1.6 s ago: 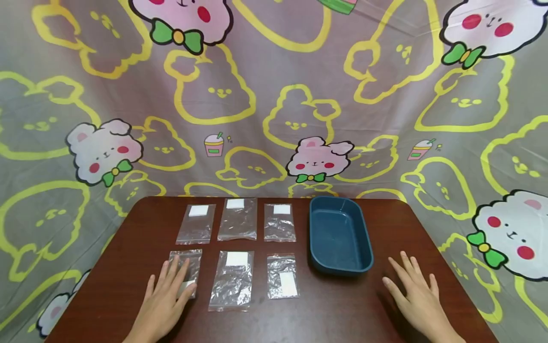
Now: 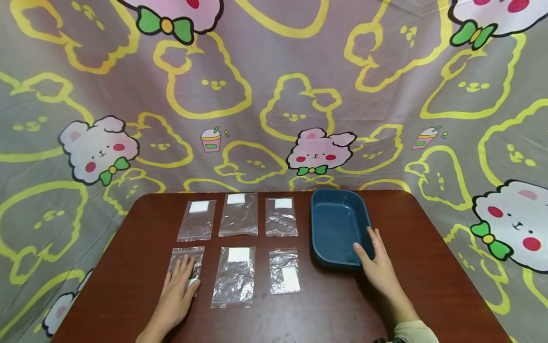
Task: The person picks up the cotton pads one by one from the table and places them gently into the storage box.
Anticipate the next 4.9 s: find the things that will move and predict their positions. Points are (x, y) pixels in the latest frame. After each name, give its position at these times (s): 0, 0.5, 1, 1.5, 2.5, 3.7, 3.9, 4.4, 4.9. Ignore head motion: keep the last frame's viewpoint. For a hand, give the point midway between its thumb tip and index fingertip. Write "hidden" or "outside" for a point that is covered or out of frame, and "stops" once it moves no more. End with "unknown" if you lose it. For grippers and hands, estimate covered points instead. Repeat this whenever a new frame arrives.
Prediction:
small clear zip bag with white pad: (187, 265) (186, 265) (187, 265) (187, 266) (186, 259) (245, 234) (262, 228) (310, 216) (339, 212)
left hand: (196, 269) (196, 270) (194, 270) (193, 269) (190, 263) (247, 237) (265, 231) (313, 221) (343, 216)

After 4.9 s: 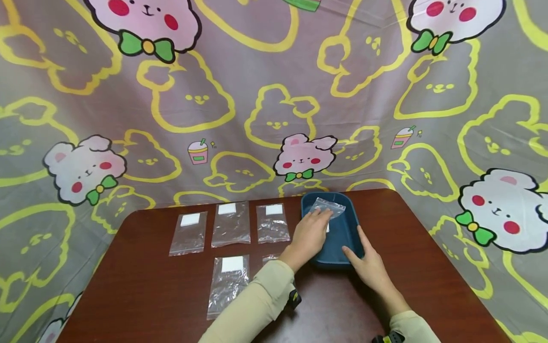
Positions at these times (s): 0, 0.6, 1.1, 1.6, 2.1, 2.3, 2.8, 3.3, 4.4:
small clear zip bag with white pad: (326, 212) (339, 213) (318, 221) (320, 230) stops
large clear zip bag with white pad: (227, 283) (227, 283) (227, 283) (227, 283) (227, 283) (227, 283) (227, 283) (227, 283) (237, 277)
left hand: (331, 217) (344, 218) (342, 220) (328, 223) (302, 230) (291, 237) (250, 256) (240, 270) (240, 270)

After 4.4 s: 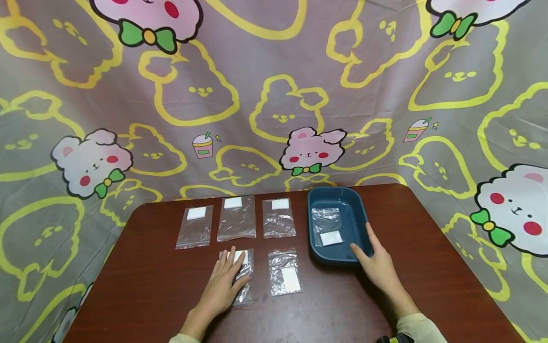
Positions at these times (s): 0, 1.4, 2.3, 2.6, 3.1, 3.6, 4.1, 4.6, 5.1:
large clear zip bag with white pad: (239, 277) (239, 273) (225, 247) (222, 245) (234, 240) (268, 233) (305, 227) (333, 224) (344, 225)
left hand: (245, 266) (241, 261) (226, 230) (221, 228) (233, 225) (269, 217) (307, 210) (339, 210) (351, 211)

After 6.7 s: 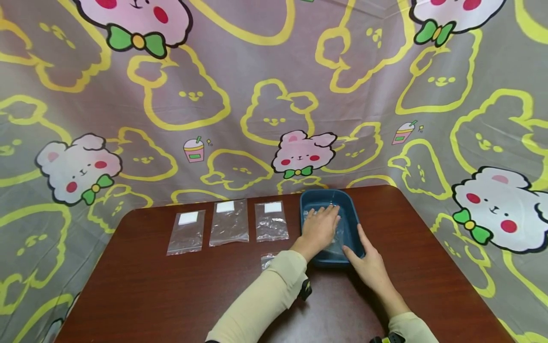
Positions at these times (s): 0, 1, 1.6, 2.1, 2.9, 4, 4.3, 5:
small clear zip bag with white pad: (268, 261) (268, 261) (268, 261) (268, 261) (276, 274) (277, 274) (278, 273) (280, 270)
left hand: (340, 212) (323, 219) (291, 244) (286, 266) (279, 274) (277, 271) unknown

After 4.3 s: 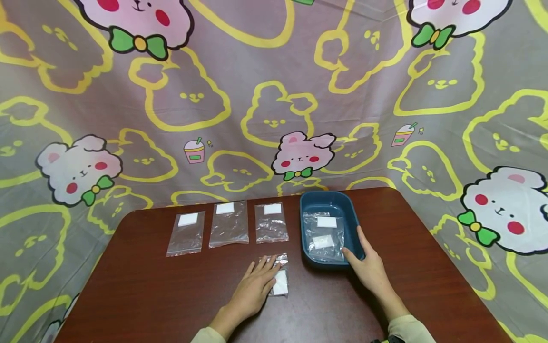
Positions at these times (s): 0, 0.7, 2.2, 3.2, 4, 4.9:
small clear zip bag with white pad: (278, 273) (278, 268) (281, 248) (310, 227) (338, 224) (335, 234)

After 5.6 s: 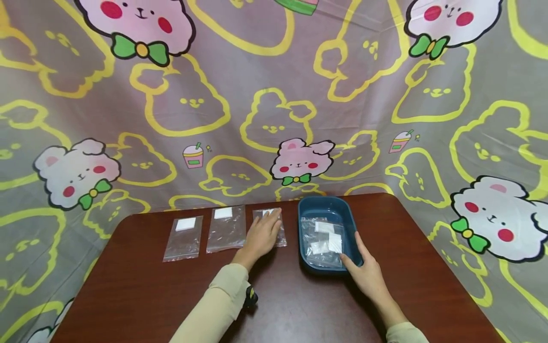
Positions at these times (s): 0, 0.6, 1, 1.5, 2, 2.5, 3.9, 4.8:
medium clear zip bag with white pad: (183, 238) (183, 238) (183, 238) (184, 237) (184, 236) (184, 236) (184, 226) (192, 229)
left hand: (280, 215) (213, 218) (192, 228) (188, 224) (189, 226) (188, 226) (182, 215) (190, 217)

